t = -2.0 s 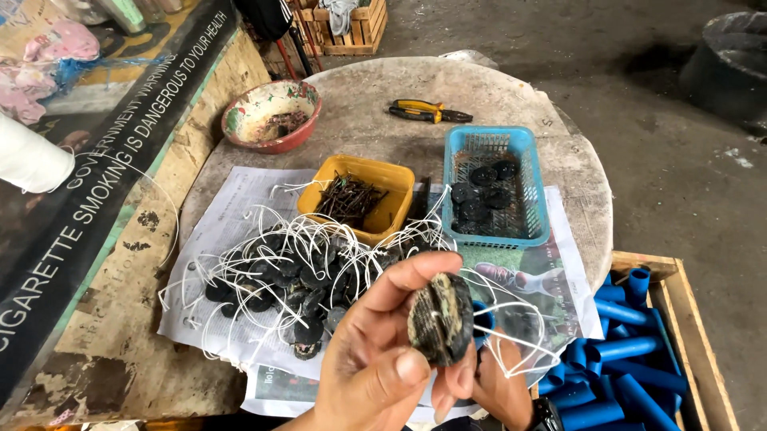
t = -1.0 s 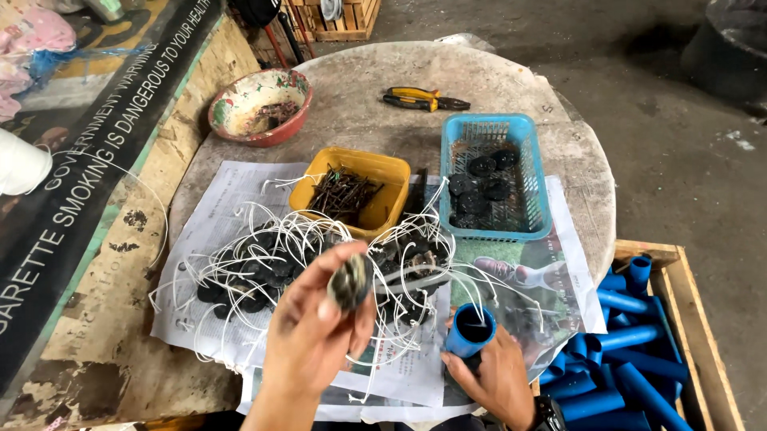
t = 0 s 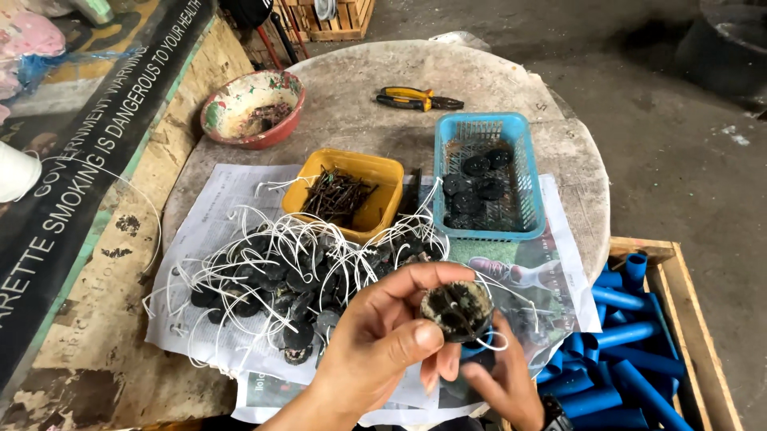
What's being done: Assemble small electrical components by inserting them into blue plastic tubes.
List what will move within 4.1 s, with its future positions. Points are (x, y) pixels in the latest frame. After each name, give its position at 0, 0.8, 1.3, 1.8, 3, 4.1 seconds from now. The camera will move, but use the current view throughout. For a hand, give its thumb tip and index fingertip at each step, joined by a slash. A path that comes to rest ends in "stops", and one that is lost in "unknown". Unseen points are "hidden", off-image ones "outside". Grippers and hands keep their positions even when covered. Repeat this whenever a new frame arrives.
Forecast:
black rubber disc with white string: (457, 310) (487, 331) (492, 319) (490, 309) (459, 318) (504, 302)
blue plastic tube: (476, 346) (461, 347) (446, 348) hidden hidden (470, 326)
left hand: (436, 333)/(469, 280) (481, 375)/(484, 294) (497, 372)/(477, 287) (482, 372)/(468, 284) (459, 369)/(442, 298) (461, 350)/(444, 286)
right hand: (467, 361)/(471, 317) (498, 339)/(495, 324) (498, 334)/(508, 319) (490, 340)/(495, 298) (484, 348)/(483, 328) (498, 335)/(516, 295)

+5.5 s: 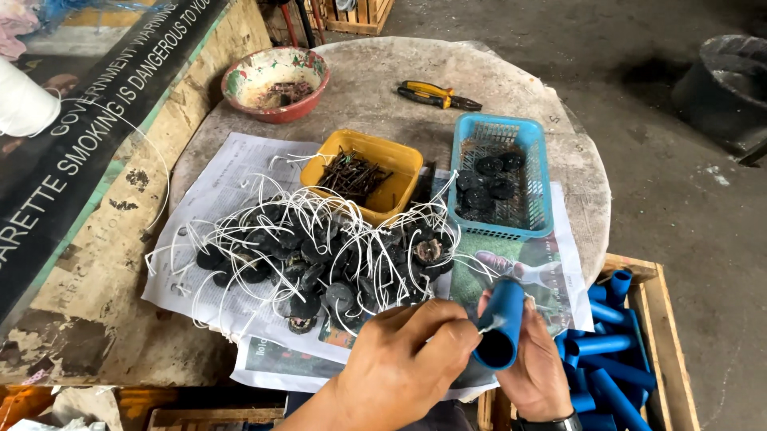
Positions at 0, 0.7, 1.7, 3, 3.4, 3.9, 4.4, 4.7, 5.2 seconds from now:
blue plastic tube: (500, 323) (476, 350) (478, 352) (500, 336) (506, 341) (501, 339) (501, 334) stops
left hand: (461, 332)/(467, 335) (464, 321)/(463, 316) (454, 265)/(462, 268) (481, 296)/(480, 287) (466, 344)/(484, 344) (468, 333)/(464, 339) (471, 327)/(464, 338) (472, 322)/(463, 335) (469, 317)/(464, 329)
right hand: (531, 303)/(501, 291) (482, 370)/(492, 327) (515, 336)/(507, 329) (527, 310)/(514, 312) (521, 315)/(516, 319) (513, 313)/(513, 321) (516, 311)/(514, 318) (516, 312)/(510, 315) (517, 312)/(509, 312)

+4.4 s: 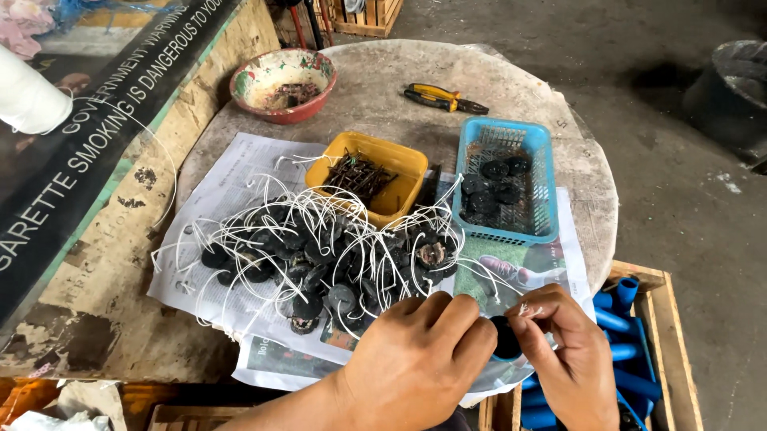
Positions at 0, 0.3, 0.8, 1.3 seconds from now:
blue plastic tube: (505, 340) (503, 339) (504, 335) (489, 340)
left hand: (475, 333)/(468, 344) (476, 327)/(467, 340) (473, 323)/(467, 335) (470, 317)/(451, 323)
right hand: (520, 317)/(518, 324) (520, 318)/(514, 321) (522, 318)/(514, 318) (503, 323)/(499, 324)

